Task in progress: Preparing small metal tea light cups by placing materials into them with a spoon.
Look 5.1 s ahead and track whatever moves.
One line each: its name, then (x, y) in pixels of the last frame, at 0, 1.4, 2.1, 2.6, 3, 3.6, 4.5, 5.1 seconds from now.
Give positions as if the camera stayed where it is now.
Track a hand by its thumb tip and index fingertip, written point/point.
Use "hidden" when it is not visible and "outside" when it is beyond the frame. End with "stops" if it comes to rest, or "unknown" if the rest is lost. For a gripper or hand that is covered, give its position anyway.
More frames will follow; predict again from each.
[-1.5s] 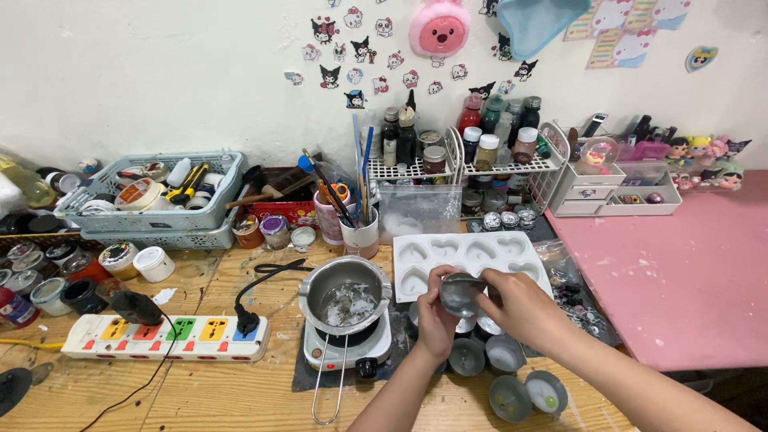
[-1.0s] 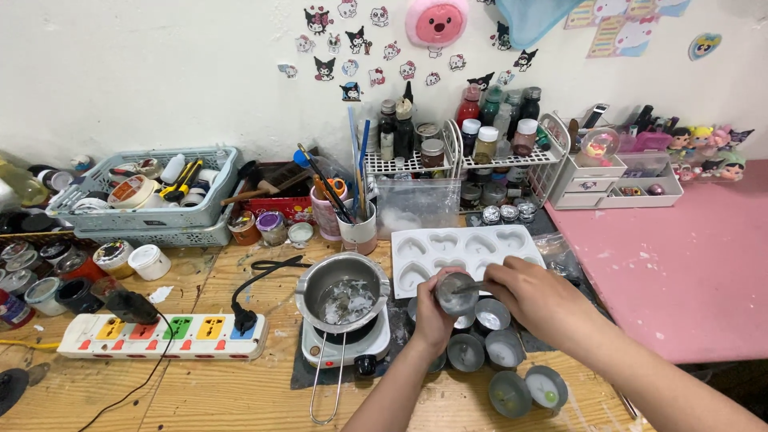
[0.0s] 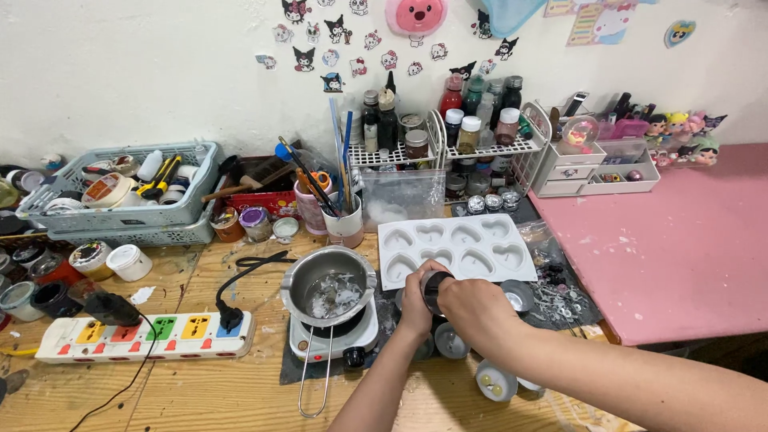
metal spoon: hidden (459, 290) (348, 264) (355, 267) (360, 258) (479, 257) (495, 277) (530, 291)
small metal tea light cup: (436, 290) (426, 278) hidden hidden (433, 294) (450, 282) (457, 281) (452, 298)
left hand: (419, 269)/(445, 278) (399, 263)/(426, 262) (420, 274)/(427, 263) (412, 270)/(431, 267) (410, 268)/(434, 268) (422, 269)/(447, 262) (455, 285)/(461, 261) (481, 303)/(479, 298)
right hand: (464, 306)/(465, 303) (432, 278)/(450, 305) (349, 280)/(371, 256) (351, 283)/(384, 259) (365, 273)/(376, 255) (466, 282)/(465, 271) (483, 282)/(487, 272) (536, 310)/(530, 304)

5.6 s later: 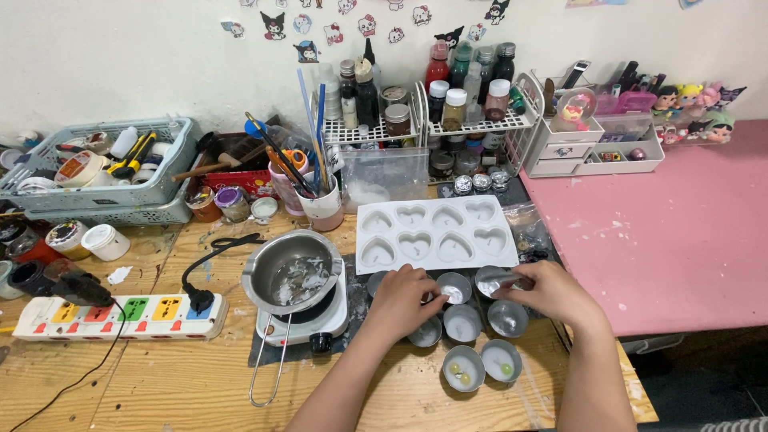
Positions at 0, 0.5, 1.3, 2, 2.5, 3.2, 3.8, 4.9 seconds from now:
metal spoon: (506, 280) (475, 296) (473, 266) (423, 266) (405, 271) hidden hidden (370, 240)
small metal tea light cup: (462, 324) (462, 324) (430, 280) (412, 267) (399, 269) (402, 276) (409, 279) (416, 270)
left hand: (444, 302)/(434, 299) (447, 312)/(447, 303) (409, 250)/(439, 257) (380, 253)/(406, 247) (367, 258)/(393, 250) (366, 260)/(396, 258) (378, 259)/(407, 264) (377, 259)/(403, 256)
right hand: (508, 296)/(507, 288) (481, 314)/(488, 303) (480, 277)/(482, 261) (446, 282)/(444, 270) (434, 290)/(428, 269) (427, 289)/(425, 282) (430, 296)/(425, 292) (367, 243)/(377, 246)

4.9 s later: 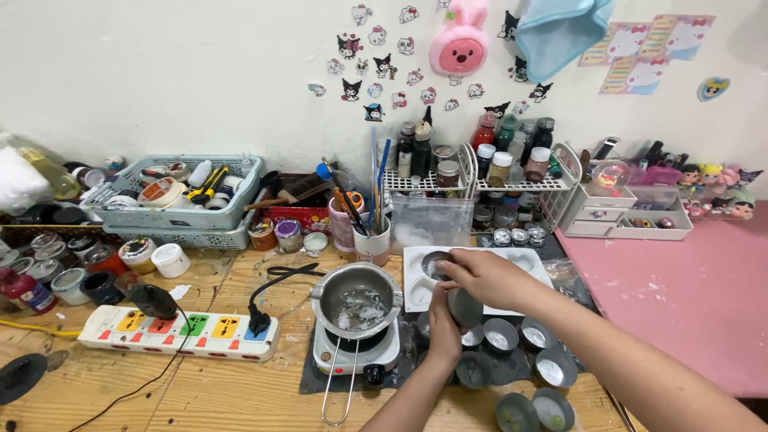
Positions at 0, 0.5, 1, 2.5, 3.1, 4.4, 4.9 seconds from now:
metal spoon: (444, 266) (402, 266) (467, 305) hidden (473, 310) (474, 297) (469, 293)
left hand: (436, 288)/(460, 289) (444, 291)/(459, 287) (435, 285)/(464, 287) (457, 288)/(475, 305) (432, 282)/(457, 283) (425, 279)/(463, 282) (438, 290)/(461, 284)
right hand: (443, 269)/(448, 273) (412, 267)/(415, 259) (495, 322)/(492, 309) (495, 338)/(489, 331) (472, 304)/(482, 325) (508, 311)/(502, 300) (499, 302)/(497, 299)

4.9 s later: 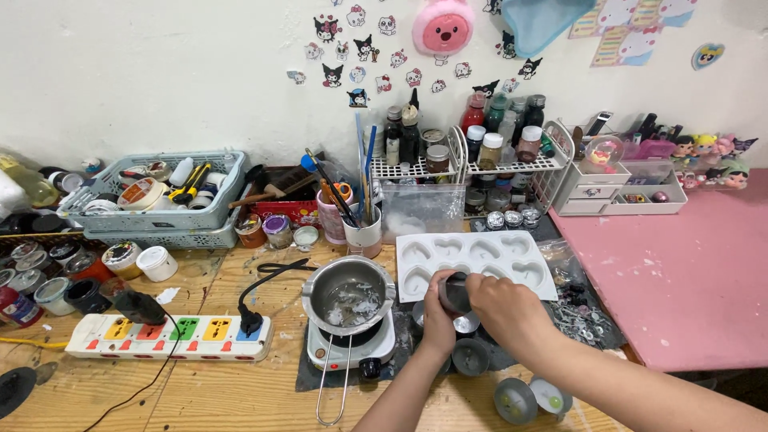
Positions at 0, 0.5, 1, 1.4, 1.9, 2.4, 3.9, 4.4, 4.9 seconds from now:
metal spoon: (462, 286) (458, 299) (465, 301) (460, 302) hidden hidden (468, 288) (463, 284) (477, 284)
small metal tea light cup: (455, 293) (449, 302) (454, 299) (451, 301) (465, 313) (468, 315) (455, 299) (463, 290) (466, 288)
left hand: (430, 284)/(454, 275) (426, 281)/(454, 288) (424, 279)/(459, 283) (427, 284)/(454, 286) (459, 285)/(479, 305) (451, 291)/(473, 303) (430, 295)/(452, 279) (440, 277)/(468, 264) (443, 282)/(462, 269)
right hand: (493, 294)/(491, 291) (487, 311)/(483, 302) (496, 316)/(495, 311) (486, 321)/(485, 315) (485, 332)/(487, 329) (495, 331)/(492, 330) (485, 291)/(498, 289) (498, 300)/(491, 283) (507, 293)/(506, 288)

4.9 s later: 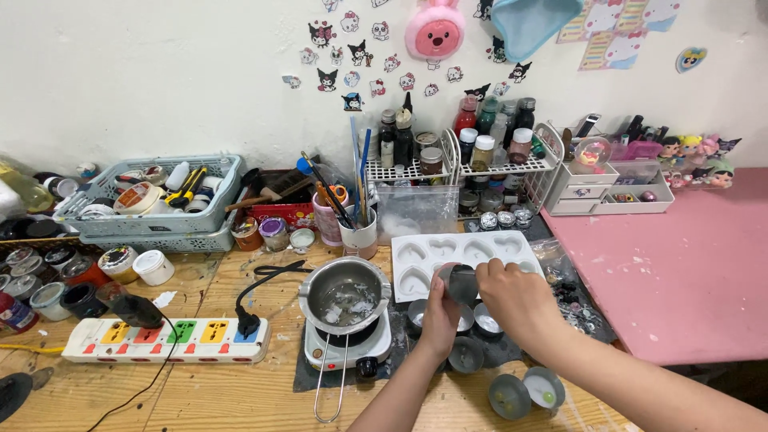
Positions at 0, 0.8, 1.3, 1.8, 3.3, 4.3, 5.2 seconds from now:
metal spoon: (469, 278) (468, 293) (462, 297) (464, 290) (467, 295) (468, 305) (467, 365)
small metal tea light cup: (460, 283) (455, 298) (450, 297) (453, 293) (457, 297) (458, 307) (452, 291)
left hand: (437, 278)/(456, 265) (426, 280)/(454, 284) (427, 279)/(454, 284) (428, 278)/(455, 280) (435, 275)/(461, 286) (444, 282)/(467, 294) (434, 275)/(454, 284)
right hand: (498, 287)/(498, 282) (493, 297)/(488, 295) (468, 304)/(484, 305) (490, 295)/(490, 291) (496, 300)/(495, 296) (477, 311)/(485, 308) (464, 382)/(474, 368)

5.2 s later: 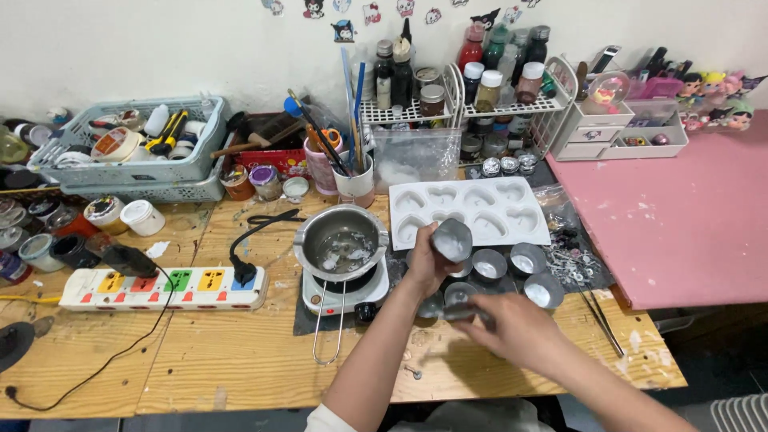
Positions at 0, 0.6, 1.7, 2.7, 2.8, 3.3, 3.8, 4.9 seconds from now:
metal spoon: (466, 311) (439, 342) (541, 268) (366, 220) (373, 216) (462, 209) (465, 228) (452, 251)
small metal tea light cup: (451, 240) (441, 240) (466, 251) hidden hidden (446, 247) (448, 237) (445, 251)
left hand: (433, 224)/(453, 232) (425, 223)/(458, 231) (450, 230)/(475, 238) (446, 234)/(457, 236) (445, 232)/(461, 238) (419, 222)/(453, 230) (420, 226)/(444, 221) (426, 226)/(453, 240)
right hand: (462, 328)/(472, 314) (433, 358)/(443, 353) (528, 278)/(523, 268) (351, 240)/(375, 199) (357, 233)/(372, 202) (484, 219)/(471, 203) (500, 248)/(496, 235) (485, 263)/(481, 257)

